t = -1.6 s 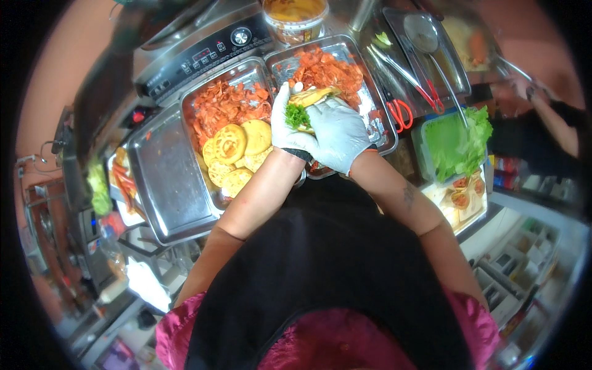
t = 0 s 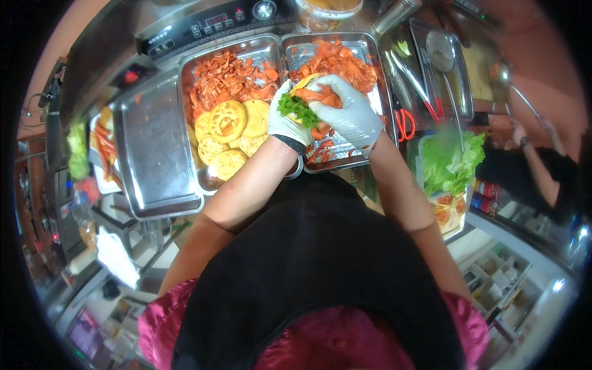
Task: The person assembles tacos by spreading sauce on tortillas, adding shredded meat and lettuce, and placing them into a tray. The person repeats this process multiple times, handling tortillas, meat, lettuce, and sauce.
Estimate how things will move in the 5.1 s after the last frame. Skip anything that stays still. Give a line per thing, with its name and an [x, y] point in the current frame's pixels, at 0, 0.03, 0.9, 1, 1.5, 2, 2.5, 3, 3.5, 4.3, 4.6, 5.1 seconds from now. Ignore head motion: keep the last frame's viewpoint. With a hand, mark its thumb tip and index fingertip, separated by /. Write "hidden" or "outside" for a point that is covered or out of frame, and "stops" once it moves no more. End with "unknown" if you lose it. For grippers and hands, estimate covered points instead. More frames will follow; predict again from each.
round yellow flatbread bun: [305, 95] [307, 94] [297, 90] [300, 90] [302, 93] [306, 104] [297, 114] [366, 171] [447, 228] [454, 263] [453, 267] [447, 278]
green lettuce leaf: [297, 109] [300, 109] [292, 112] [294, 112] [293, 117] [291, 126] [286, 132] [356, 178] [441, 230] [458, 264] [457, 269] [452, 280]
handful of red sliced meat: [318, 96] [319, 97] [307, 93] [309, 93] [309, 95] [309, 108] [294, 109] [352, 160] hidden hidden hidden hidden
brown paper sleeve: hidden hidden hidden hidden hidden hidden hidden hidden [447, 226] [447, 226] [439, 222] [422, 243]
left hand: [286, 82]/[313, 79] [288, 82]/[315, 77] [289, 82]/[307, 70] [284, 82]/[305, 69] [290, 83]/[310, 71] [301, 83]/[326, 76] [274, 87]/[298, 84] [351, 126]/[370, 136] [441, 188]/[442, 196] [452, 232]/[455, 225] [441, 223]/[440, 222] [425, 245]/[423, 245]
right hand: [313, 106]/[313, 87] [313, 108]/[313, 87] [326, 127]/[335, 105] [326, 121]/[336, 104] [342, 109]/[342, 89] [319, 92]/[319, 63] [288, 111]/[291, 90] [360, 155]/[362, 140] [438, 222]/[448, 208] [445, 261]/[447, 253] [444, 267]/[442, 260] [439, 281]/[437, 271]

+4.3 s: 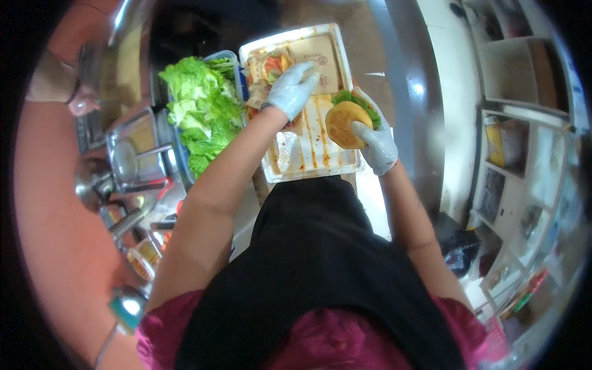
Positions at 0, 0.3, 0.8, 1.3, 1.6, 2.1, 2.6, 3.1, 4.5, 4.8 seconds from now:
round yellow flatbread bun: [349, 124] [359, 125] [383, 141] [346, 148] [338, 152] [336, 150] [325, 147] [304, 145] [307, 117] [307, 117]
green lettuce leaf: [358, 103] [371, 104] [397, 120] [358, 132] [346, 139] [343, 146] [323, 153] [298, 148] [302, 123] [302, 123]
handful of red sliced meat: hidden hidden hidden hidden hidden hidden [323, 142] [302, 145] hidden hidden
brown paper sleeve: [316, 72] [323, 72] [326, 151] [315, 153] [316, 151] [318, 153] [318, 165] [310, 157] [306, 145] [306, 145]
left hand: [317, 78]/[310, 63] [322, 72]/[323, 69] [331, 146]/[334, 142] [312, 153]/[313, 151] [310, 150]/[311, 147] [313, 154]/[315, 149] [316, 148]/[311, 141] [314, 147]/[305, 136] [230, 267]/[223, 263] [222, 303]/[217, 305]
right hand: [353, 124]/[354, 94] [367, 128]/[369, 100] [396, 141]/[389, 116] [354, 144]/[350, 127] [338, 150]/[343, 126] [331, 153]/[340, 127] [326, 156]/[331, 132] [319, 148]/[321, 137] [265, 159]/[248, 138] [237, 199]/[219, 188]

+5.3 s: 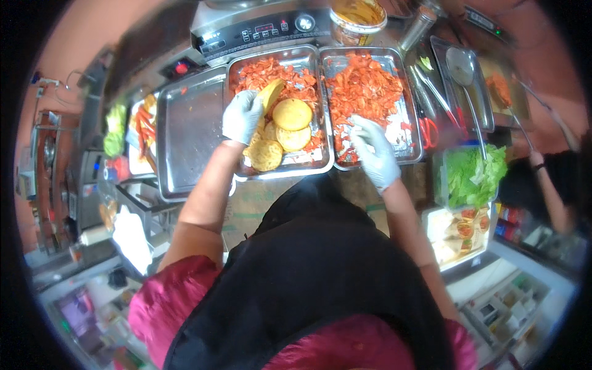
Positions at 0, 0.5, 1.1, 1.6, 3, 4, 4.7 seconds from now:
round yellow patterned flatbread bun: [268, 97] [284, 88] [330, 67] [337, 36] [311, 48] [304, 60] [309, 71]
orange-handled sauce brush: hidden hidden [352, 7] [344, 17] [359, 10] [329, 65] [331, 67]
left hand: [262, 101]/[260, 97] [276, 100]/[283, 100] [312, 56]/[336, 59] [300, 42]/[330, 39] [268, 65]/[307, 62] [273, 59]/[309, 50] [292, 66]/[312, 57]
right hand: [353, 140]/[357, 119] [314, 98]/[310, 89] [329, 83]/[326, 64] [353, 16]/[347, 6] outside/[362, 5] [340, 86]/[333, 71] [346, 82]/[340, 67]

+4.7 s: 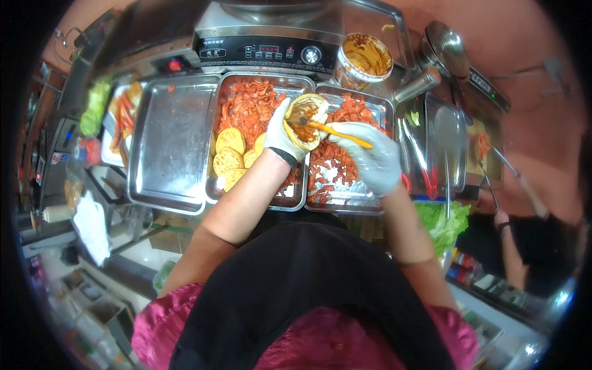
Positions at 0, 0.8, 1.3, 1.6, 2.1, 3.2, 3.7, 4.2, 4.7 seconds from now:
round yellow patterned flatbread bun: [306, 120] [306, 123] [305, 125] [295, 123] [294, 130] [317, 139] [363, 181] [338, 167] [326, 159]
orange-handled sauce brush: [331, 130] [328, 132] [330, 117] [386, 80] hidden [357, 61] stops
pale green lettuce leaf: hidden hidden hidden hidden hidden [447, 238] [398, 176] [371, 158] [382, 154]
left hand: [288, 101]/[310, 97] [290, 105]/[312, 101] [290, 105]/[311, 101] [279, 108]/[300, 101] [281, 109]/[306, 109] [317, 116]/[329, 128] [382, 156]/[391, 165] [346, 138]/[364, 152] [331, 128]/[355, 141]
right hand: [340, 144]/[339, 128] [334, 140]/[323, 136] [337, 129]/[333, 119] [387, 87]/[386, 77] [390, 115]/[386, 106] [447, 253]/[448, 255] [423, 173]/[427, 172] [369, 176]/[372, 167] [380, 162]/[386, 152]

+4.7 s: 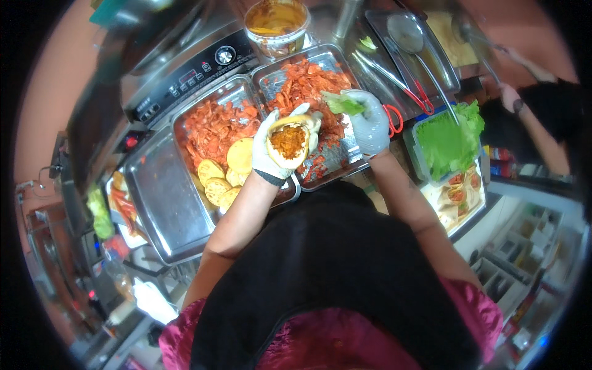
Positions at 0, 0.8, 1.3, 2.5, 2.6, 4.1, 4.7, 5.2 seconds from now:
round yellow patterned flatbread bun: [290, 141] [291, 131] [255, 143] [252, 150] [252, 150] [279, 131] [243, 144] [207, 179]
pale green lettuce leaf: [343, 104] [291, 153] [260, 153] [257, 162] [257, 162] [290, 155] [248, 169] [218, 205]
handful of red sliced meat: hidden hidden hidden hidden hidden [267, 140] [244, 144] [208, 181]
left hand: [277, 110]/[307, 107] [267, 118]/[294, 112] [232, 133]/[257, 118] [225, 139]/[252, 123] [225, 139]/[252, 123] [257, 125]/[275, 110] [219, 137]/[233, 121] [190, 184]/[197, 163]
right hand: [347, 111]/[346, 99] [302, 156]/[282, 141] [326, 137]/[322, 115] [315, 159]/[304, 156] [313, 156]/[304, 154] [276, 133]/[265, 128] [306, 119]/[293, 110] [265, 126]/[262, 117]

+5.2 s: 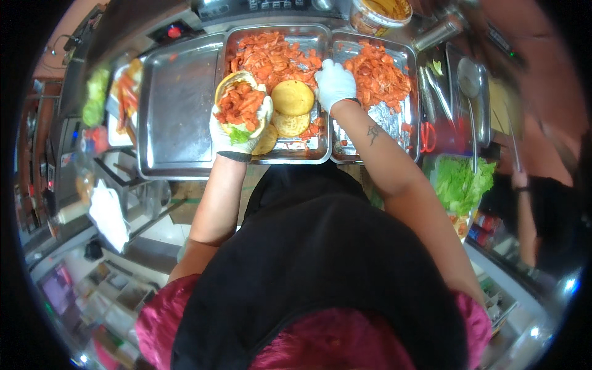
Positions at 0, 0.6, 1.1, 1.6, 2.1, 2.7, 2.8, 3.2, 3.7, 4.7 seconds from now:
round yellow patterned flatbread bun: [241, 103] [286, 105] [311, 107] [351, 112] [412, 164] [440, 221] [441, 225] [450, 232] [450, 251] [424, 289]
pale green lettuce leaf: [239, 134] [277, 135] [296, 126] [331, 117] [397, 165] [433, 220] [435, 224] [450, 227] [450, 251] [424, 298]
handful of red sliced meat: [240, 105] [285, 106] [311, 110] [352, 111] [409, 163] [444, 218] [446, 222] [453, 229] [451, 252] hidden
left hand: [220, 99]/[239, 82] [266, 87]/[293, 76] [298, 80]/[323, 76] [344, 86]/[360, 87] [414, 130]/[427, 141] [451, 198]/[451, 206] [452, 202]/[452, 211] [459, 214]/[456, 226] [459, 235]/[447, 250] [456, 251]/[456, 251]
right hand: [317, 84]/[318, 75] [304, 94]/[308, 82] [307, 92]/[303, 78] [364, 96]/[363, 84] [420, 155]/[422, 143] [443, 226]/[458, 212] [446, 225]/[458, 216] [458, 236]/[464, 228] [446, 250]/[456, 246] [427, 294]/[425, 289]

